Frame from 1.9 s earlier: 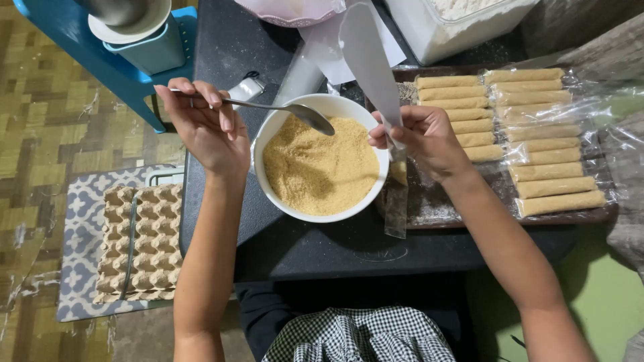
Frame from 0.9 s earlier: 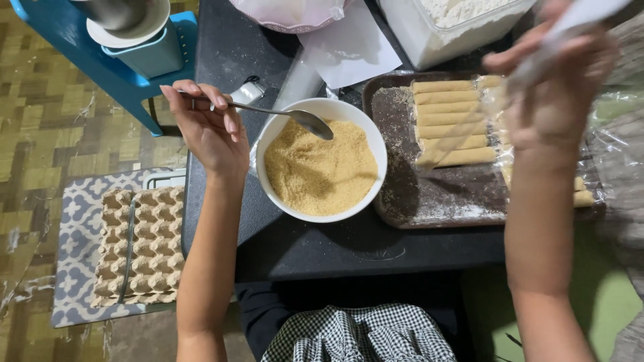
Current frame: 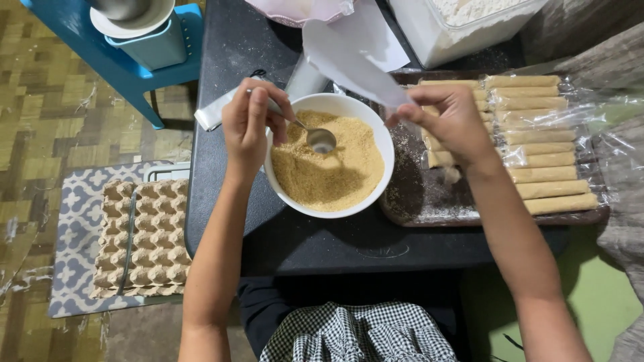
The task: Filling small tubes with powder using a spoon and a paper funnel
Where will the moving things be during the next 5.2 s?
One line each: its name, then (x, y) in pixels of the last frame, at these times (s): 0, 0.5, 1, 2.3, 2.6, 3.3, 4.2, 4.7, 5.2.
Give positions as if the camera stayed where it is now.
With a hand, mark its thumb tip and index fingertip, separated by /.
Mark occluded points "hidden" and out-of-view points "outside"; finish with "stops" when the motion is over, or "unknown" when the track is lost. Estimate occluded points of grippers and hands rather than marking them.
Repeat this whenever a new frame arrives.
metal spoon: (293, 120) (300, 142) (287, 130) (299, 118) (291, 116) (275, 106) (252, 94) stops
white paper funnel: (354, 68) (340, 107) (335, 129) (330, 131) (332, 130) (333, 130) (352, 98) (354, 91) (358, 88)
clear plastic tube: (443, 159) (432, 182) (431, 187) (423, 181) (424, 181) (424, 183) (424, 177) stops
left hand: (257, 92)/(285, 100) (274, 96)/(293, 118) (227, 76)/(249, 96) (217, 105)/(251, 107) (199, 105)/(233, 105) (166, 108)/(200, 102) (165, 94)/(182, 84) stops
right hand: (391, 114)/(390, 107) (379, 137)/(375, 129) (376, 154)/(368, 147) (378, 153)/(370, 150) (376, 154)/(367, 148) (376, 154)/(367, 145) (391, 142)/(380, 133) stops

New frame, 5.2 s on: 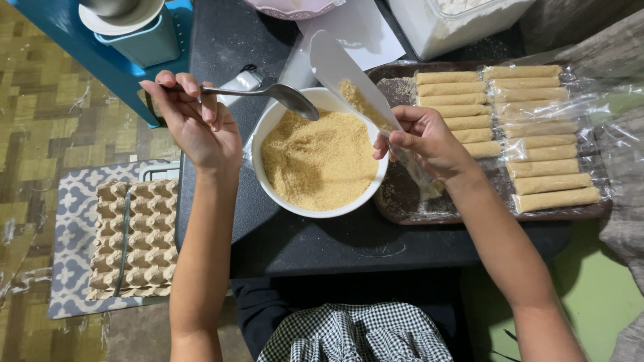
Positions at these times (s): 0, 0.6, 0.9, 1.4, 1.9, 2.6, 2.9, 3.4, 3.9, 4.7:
metal spoon: (241, 94) (247, 94) (248, 95) (246, 95) (251, 99) (262, 127) (236, 144) (258, 138) (265, 139) (290, 136)
white paper funnel: (349, 82) (356, 78) (375, 74) (480, 34) (631, 66) (343, 110) (329, 123) (326, 118) (326, 115) (327, 108)
clear plastic tube: (420, 175) (417, 175) (410, 170) (441, 145) (496, 144) (449, 171) (429, 180) hidden hidden hidden
left hand: (148, 92)/(169, 81) (150, 91)/(171, 82) (150, 91)/(173, 81) (150, 86)/(178, 83) (155, 83)/(187, 83) (191, 101)/(236, 107) (138, 95)/(189, 105) (198, 86)/(238, 104) (198, 92)/(235, 108) (251, 114)/(274, 122)
right hand: (388, 139)/(379, 129) (389, 139)/(382, 126) (393, 139)/(385, 122) (456, 106)/(450, 101) outside/(627, 32) (384, 132)/(380, 124) (369, 146)/(363, 135) (370, 141)/(364, 131) (372, 139)/(366, 132) (376, 135)/(371, 128)

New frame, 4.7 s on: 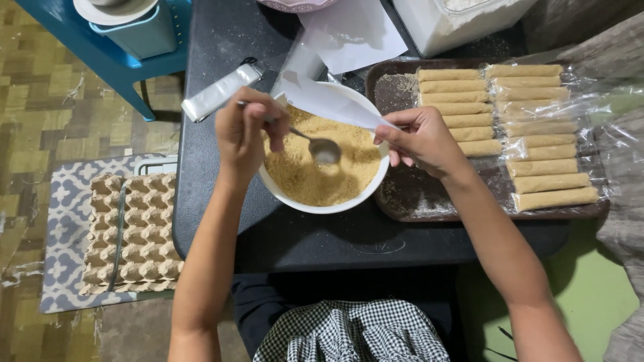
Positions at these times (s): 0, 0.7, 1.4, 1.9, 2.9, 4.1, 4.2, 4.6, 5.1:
metal spoon: (293, 131) (297, 139) (274, 121) (276, 112) (244, 96) (221, 88) (222, 89) (228, 90) (233, 91)
white paper funnel: (329, 104) (330, 106) (310, 134) (319, 128) (325, 120) (347, 76) (348, 74) (351, 71) (379, 59)
clear plastic tube: hidden hidden (415, 182) (414, 178) (413, 176) (412, 167) (413, 167) (413, 167) (414, 153)
left hand: (254, 106)/(277, 116) (266, 99)/(286, 114) (166, 86)/(200, 88) (182, 99)/(213, 96) (130, 110)/(168, 91) (130, 89)/(154, 81) (132, 90)/(156, 82) (138, 91)/(153, 79) (141, 91)/(158, 79)
right hand: (378, 131)/(373, 124) (382, 127)/(374, 124) (369, 151)/(362, 151) (371, 145)/(363, 147) (374, 144)/(361, 138) (395, 128)/(376, 117) (395, 127)/(376, 115) (394, 125)/(383, 116) (405, 119)/(394, 113)

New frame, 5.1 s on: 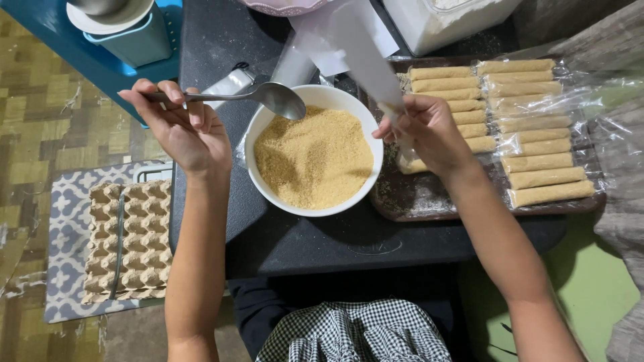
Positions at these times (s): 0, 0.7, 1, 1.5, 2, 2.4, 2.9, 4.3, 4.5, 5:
metal spoon: (223, 98) (228, 101) (232, 104) (250, 120) (284, 159) (284, 159) (264, 137) (253, 112) (229, 99) (221, 95)
white paper funnel: (367, 60) (587, 16) (625, 73) (371, 58) (315, 115) (315, 124) (311, 137) (310, 130) (322, 118) (338, 87)
clear plastic tube: (406, 153) (463, 138) (492, 143) (447, 173) (410, 178) (408, 180) (408, 182) (406, 181) (404, 177) (404, 173)
left hand: (132, 101)/(148, 88) (129, 98)/(157, 92) (132, 98)/(161, 92) (149, 103)/(194, 99) (255, 129)/(280, 142) (252, 111)/(277, 127) (171, 87)/(208, 94) (136, 129)/(168, 113) (123, 114)/(142, 100) (139, 106)/(148, 92)
right hand: (395, 120)/(385, 114) (546, 52)/(538, 54) (643, 72)/(638, 37) (415, 113)/(415, 102) (364, 132)/(357, 131) (359, 144)/(353, 136) (358, 155)/(353, 145) (364, 152)/(356, 149) (367, 144)/(358, 140) (378, 136)/(371, 136)

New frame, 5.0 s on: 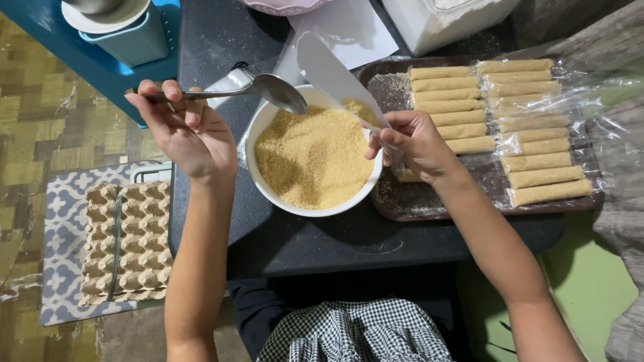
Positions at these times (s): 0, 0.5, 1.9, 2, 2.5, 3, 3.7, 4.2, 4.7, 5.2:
metal spoon: (221, 94) (243, 98) (276, 145) (273, 147) (265, 123) (264, 122) (257, 117) (242, 111) stops
white paper funnel: (339, 85) (357, 71) (332, 100) (327, 109) (312, 141) (314, 135) (312, 128) (322, 109) (338, 92) (356, 91)
left hand: (139, 105)/(148, 90) (144, 98)/(170, 88) (206, 95)/(243, 112) (191, 96)/(232, 110) (150, 107)/(189, 105) (156, 121)/(200, 114) (139, 127)/(176, 118) (130, 113)/(148, 105) (133, 110)/(148, 100) (134, 110)/(149, 100)
right hand: (379, 135)/(372, 135) (386, 135)/(375, 124) (373, 144)/(367, 138) (371, 151)/(365, 142) (361, 170)/(355, 154) (364, 165)/(357, 159) (365, 154)/(355, 150) (371, 147)/(360, 140) (377, 141)/(367, 132) (382, 143)/(369, 133)

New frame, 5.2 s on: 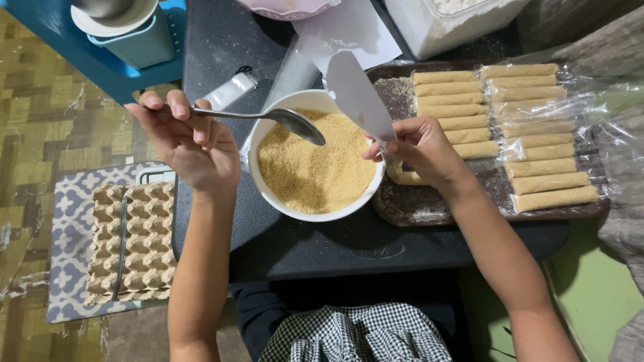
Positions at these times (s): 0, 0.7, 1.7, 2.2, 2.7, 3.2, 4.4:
metal spoon: (241, 116) (251, 113) (249, 114) (253, 119) (250, 119) (260, 138) (262, 132)
white paper funnel: (358, 97) outside outside (438, 167) (439, 150) (485, 44) (410, 70)
clear plastic tube: (401, 175) (480, 154) (476, 178) (454, 180) (450, 168) (476, 165) (476, 165)
left hand: (139, 115)/(153, 105) (147, 106)/(175, 100) (154, 101)/(184, 98) (163, 99)/(190, 99) (159, 99)/(187, 98) (205, 136)/(236, 139) (159, 64)/(162, 57)
right hand: (384, 149)/(371, 138) (571, 61)/(558, 89) (607, 112)/(600, 114) (464, 185)/(461, 162) (455, 180)/(460, 149) (512, 86)/(476, 96) (401, 109)/(392, 101)

